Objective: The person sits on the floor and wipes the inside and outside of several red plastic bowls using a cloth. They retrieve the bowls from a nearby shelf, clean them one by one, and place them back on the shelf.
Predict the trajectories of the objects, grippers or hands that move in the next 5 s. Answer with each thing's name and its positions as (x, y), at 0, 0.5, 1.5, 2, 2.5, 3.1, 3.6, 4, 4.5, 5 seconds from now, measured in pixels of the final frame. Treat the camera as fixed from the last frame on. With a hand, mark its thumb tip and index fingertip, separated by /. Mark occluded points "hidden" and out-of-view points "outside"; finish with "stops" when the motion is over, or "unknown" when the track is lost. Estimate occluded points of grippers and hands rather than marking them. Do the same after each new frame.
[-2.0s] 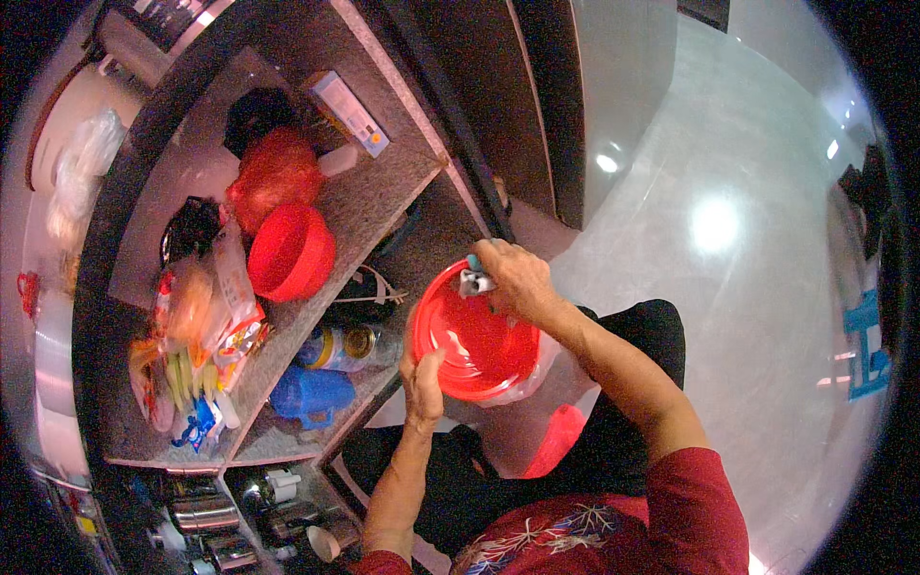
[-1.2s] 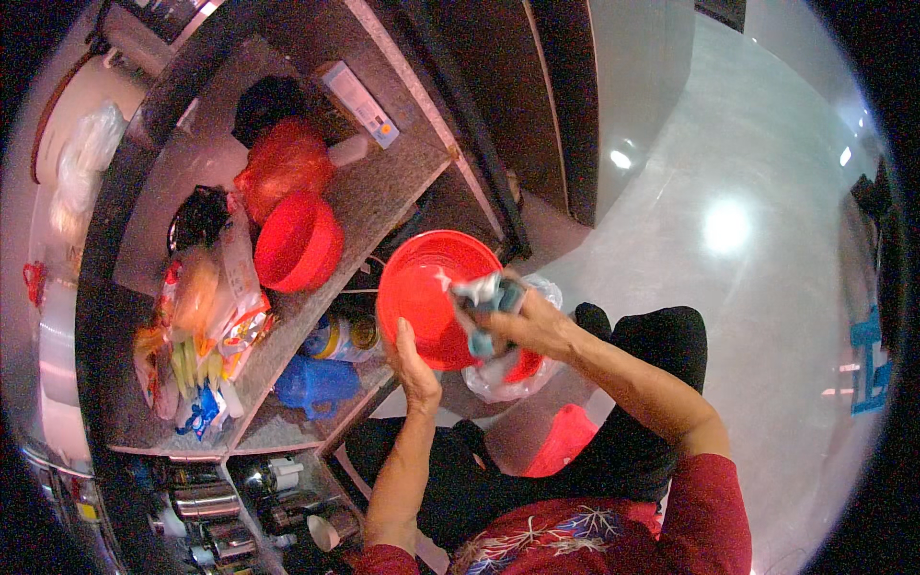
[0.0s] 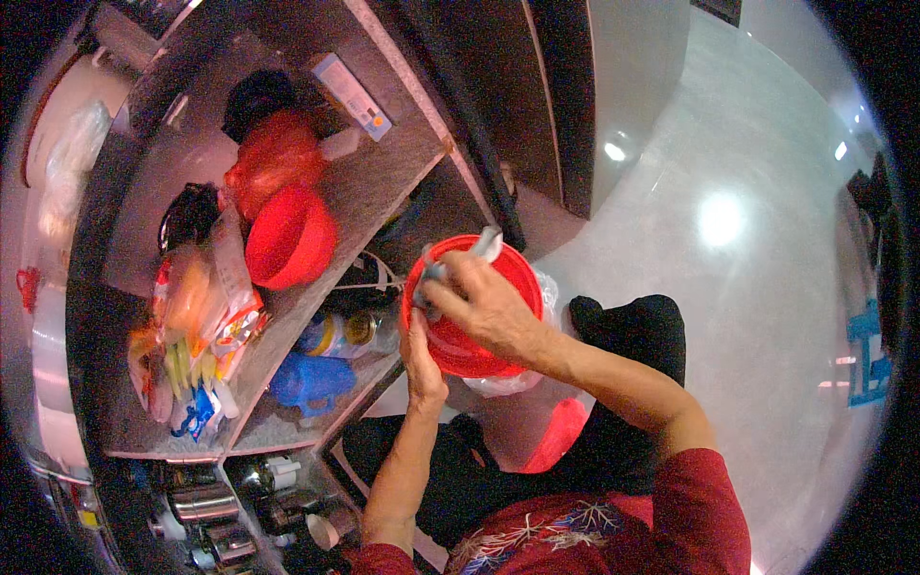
grey and teal cloth: (438, 276) (456, 326) (475, 330) (465, 305) (448, 348) (520, 333) (544, 279) (551, 267) (541, 269) (528, 271)
red plastic bowl: (471, 308) (454, 301) (440, 310) (445, 313) (446, 295) (451, 330) (493, 347) stops
left hand: (412, 315)/(419, 295) (415, 315)/(405, 292) (399, 318)/(400, 295) (422, 322)/(396, 292) (397, 316)/(388, 298) (414, 335)/(390, 318) (469, 353)/(454, 349) (480, 350)/(464, 343) unknown
right hand: (449, 309)/(432, 285) (468, 350)/(461, 330) (475, 348)/(457, 336) (478, 324)/(477, 308) (469, 345)/(450, 336) (503, 297)/(495, 303) (543, 237)/(541, 232) (547, 228)/(543, 222) (539, 232)/(534, 226) (524, 232)/(521, 228)

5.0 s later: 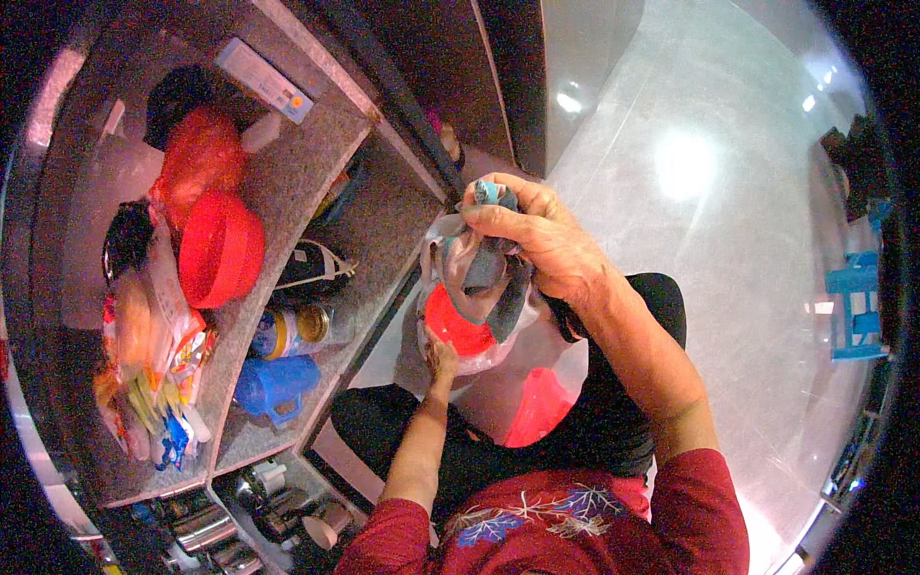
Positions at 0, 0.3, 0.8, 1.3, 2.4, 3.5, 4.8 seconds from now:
grey and teal cloth: (479, 263) (469, 266) (469, 264) (470, 264) (402, 248) (415, 202) (428, 204)
red plastic bowl: (459, 321) (457, 362) stops
red plastic bowl: (216, 249) (216, 249) (216, 246) (220, 241) (387, 239) (408, 313) (397, 304)
left hand: (450, 335)/(425, 320) (423, 305)/(390, 290) (234, 263)/(229, 260) (233, 255)/(227, 256) (391, 302)/(391, 291) (431, 386)/(396, 331) (414, 356)/(373, 297)
right hand: (470, 217)/(466, 211) (470, 214)/(469, 204) (473, 209)/(470, 199) (472, 207)/(471, 201) (388, 300)/(380, 254) (414, 217)/(408, 190) (423, 219)/(430, 181)

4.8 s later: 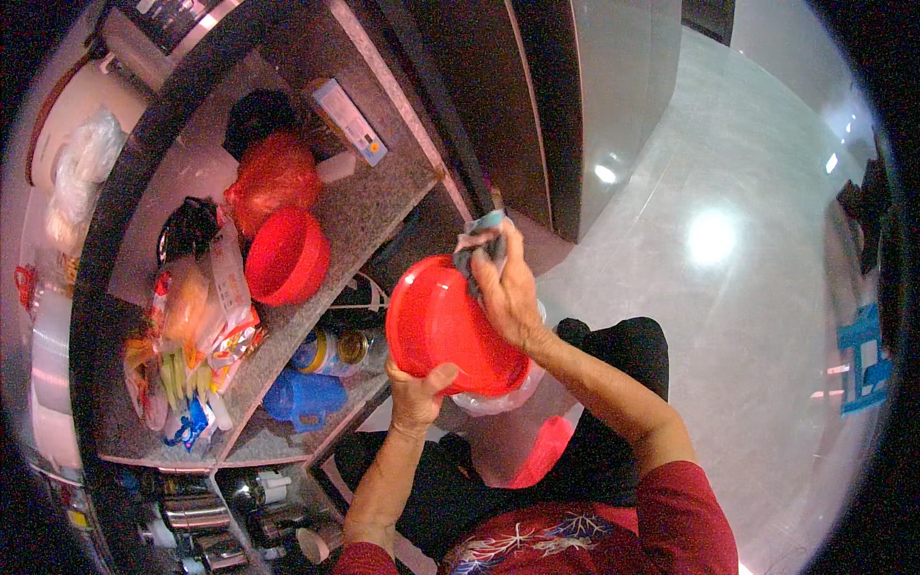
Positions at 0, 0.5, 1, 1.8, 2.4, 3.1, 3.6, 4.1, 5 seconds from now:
grey and teal cloth: (480, 247) (419, 287) (485, 241) (462, 337) (506, 245) (484, 294) (517, 264) (492, 281) (468, 308)
red plastic bowl: (446, 325) (463, 347) (445, 321) (424, 290) (480, 332) (454, 317) (455, 280) (446, 299) (454, 308)
left hand: (455, 367)/(425, 318) (452, 375)/(431, 315) (399, 353)/(410, 307) (354, 308)/(386, 278) (443, 365)/(452, 313) (495, 357)/(495, 346) (443, 323)/(373, 299) (425, 334)/(415, 308) (407, 324)/(405, 305)
right hand: (476, 258)/(483, 230) (431, 329)/(412, 284) (487, 246)/(484, 216) (470, 351)/(461, 340) (515, 265)/(502, 234) (488, 319)/(483, 281) (513, 281)/(524, 244) (478, 312)/(469, 282) (469, 345)/(453, 325)

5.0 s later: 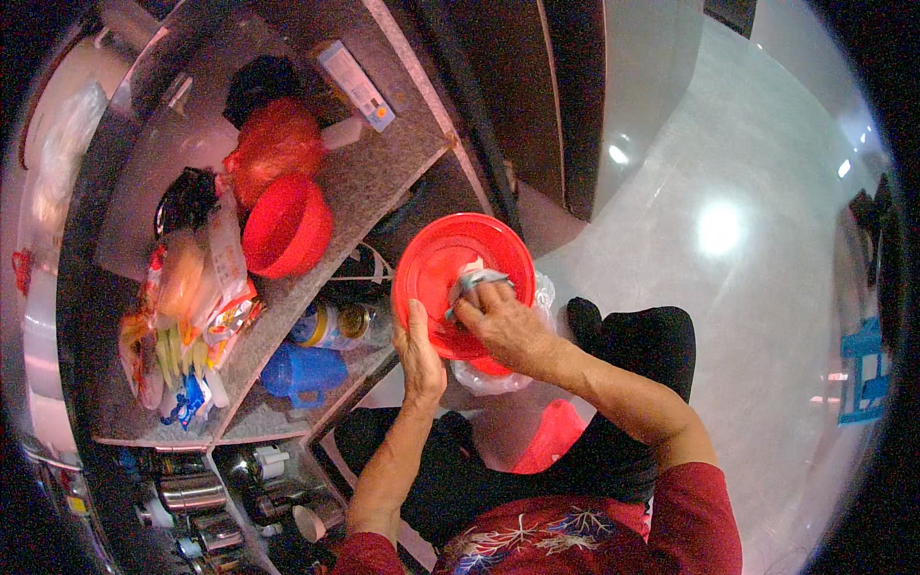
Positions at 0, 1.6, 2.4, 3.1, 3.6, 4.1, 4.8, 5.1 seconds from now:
grey and teal cloth: (476, 285) (457, 313) (486, 255) (450, 330) (472, 302) (494, 264) (505, 236) (474, 241)
red plastic bowl: (461, 285) (455, 285) (459, 288) (458, 288) (461, 274) (463, 294) (463, 293) (474, 311)
left hand: (410, 300)/(408, 279) (397, 299)/(391, 277) (412, 305)/(411, 282) (410, 300)/(401, 277) (445, 314)/(404, 276) (412, 311)/(412, 284) (425, 313)/(423, 285) (425, 305)/(438, 286)
right hand: (475, 324)/(460, 302) (460, 346)/(447, 334) (475, 293)/(472, 273) (454, 368)/(447, 340) (463, 336)/(454, 314) (489, 295)/(481, 277) (490, 272)/(485, 249) (475, 268)/(470, 237)

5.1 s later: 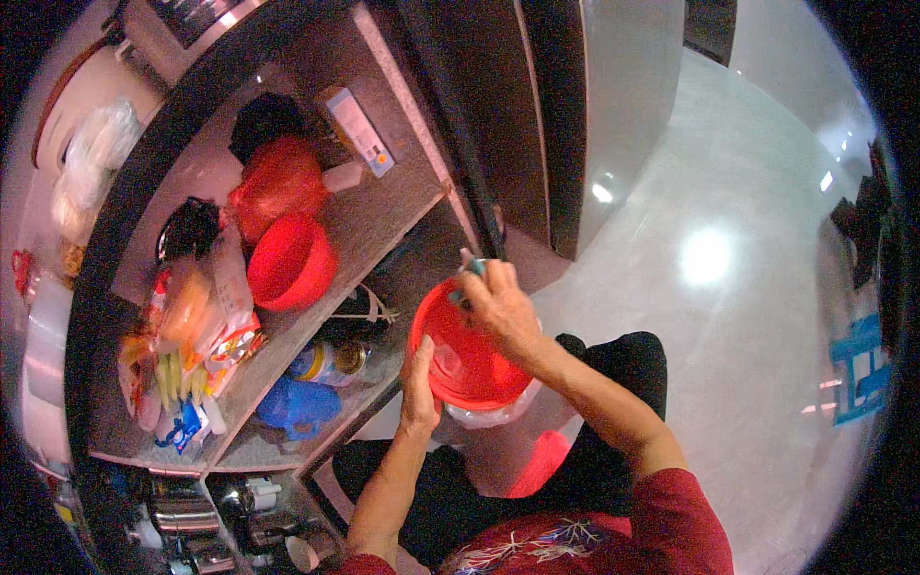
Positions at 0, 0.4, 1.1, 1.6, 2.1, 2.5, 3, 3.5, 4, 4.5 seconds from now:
grey and teal cloth: (469, 280) (415, 328) (426, 356) (425, 368) (440, 362) (471, 289) (460, 288) (460, 303) (425, 390) (514, 307)
red plastic bowl: (469, 345) (471, 341) (465, 332) (438, 325) (442, 340) (459, 351) (448, 335) (479, 339) (458, 328) (444, 347)
left hand: (423, 339)/(434, 323) (402, 343)/(414, 323) (395, 348)/(415, 334) (382, 342)/(402, 323) (409, 358)/(397, 331) (411, 350)/(418, 330) (412, 356)/(401, 329) (405, 357)/(423, 325) (379, 349)/(400, 325) (401, 358)/(394, 331)
right hand: (469, 305)/(465, 276) (421, 361)/(408, 333) (433, 369)/(422, 349) (449, 387)/(437, 364) (460, 358)/(463, 347) (489, 305)/(475, 283) (488, 313)/(474, 295) (465, 321)/(461, 297) (444, 411)/(426, 381) (527, 315)/(520, 302)

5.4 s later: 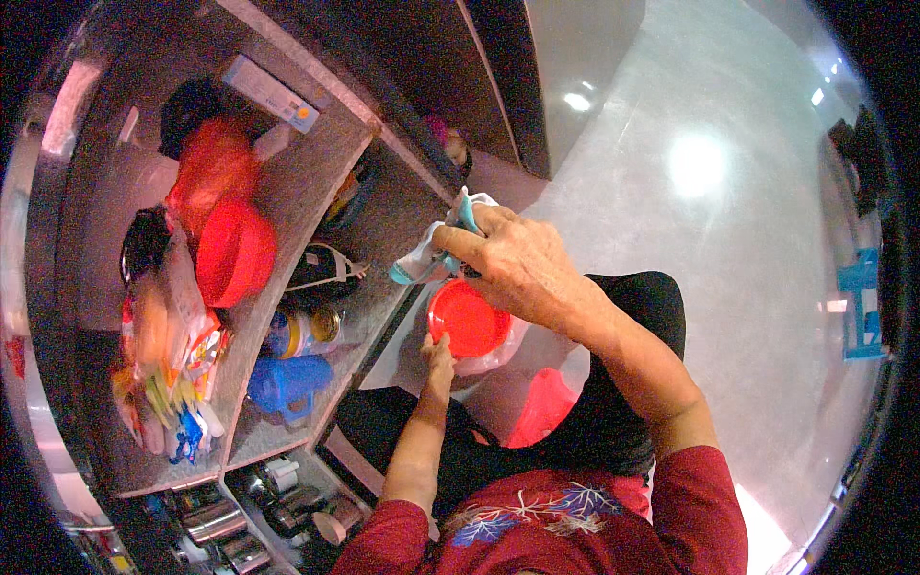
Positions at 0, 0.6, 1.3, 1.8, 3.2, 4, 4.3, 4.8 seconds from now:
grey and teal cloth: (438, 247) (420, 256) (425, 243) (420, 245) (365, 226) (385, 234) (402, 260) (384, 254)
red plastic bowl: (469, 318) (464, 319) (459, 350) stops
red plastic bowl: (231, 252) (231, 252) (228, 254) (227, 255) (394, 303) (406, 331) (418, 340) (412, 335)
left hand: (446, 333)/(436, 327) (450, 331)/(432, 322) (249, 270)/(248, 273) (236, 270)/(236, 269) (424, 318)/(408, 310) (436, 383)/(400, 356) (446, 385)/(422, 343) (449, 353)/(427, 328)
right hand: (467, 264)/(445, 233) (457, 270)/(431, 242) (462, 253)/(440, 226) (464, 251)/(435, 227) (385, 263)/(381, 234) (397, 267)/(377, 254) (409, 294)/(406, 280) (388, 290)/(380, 270)

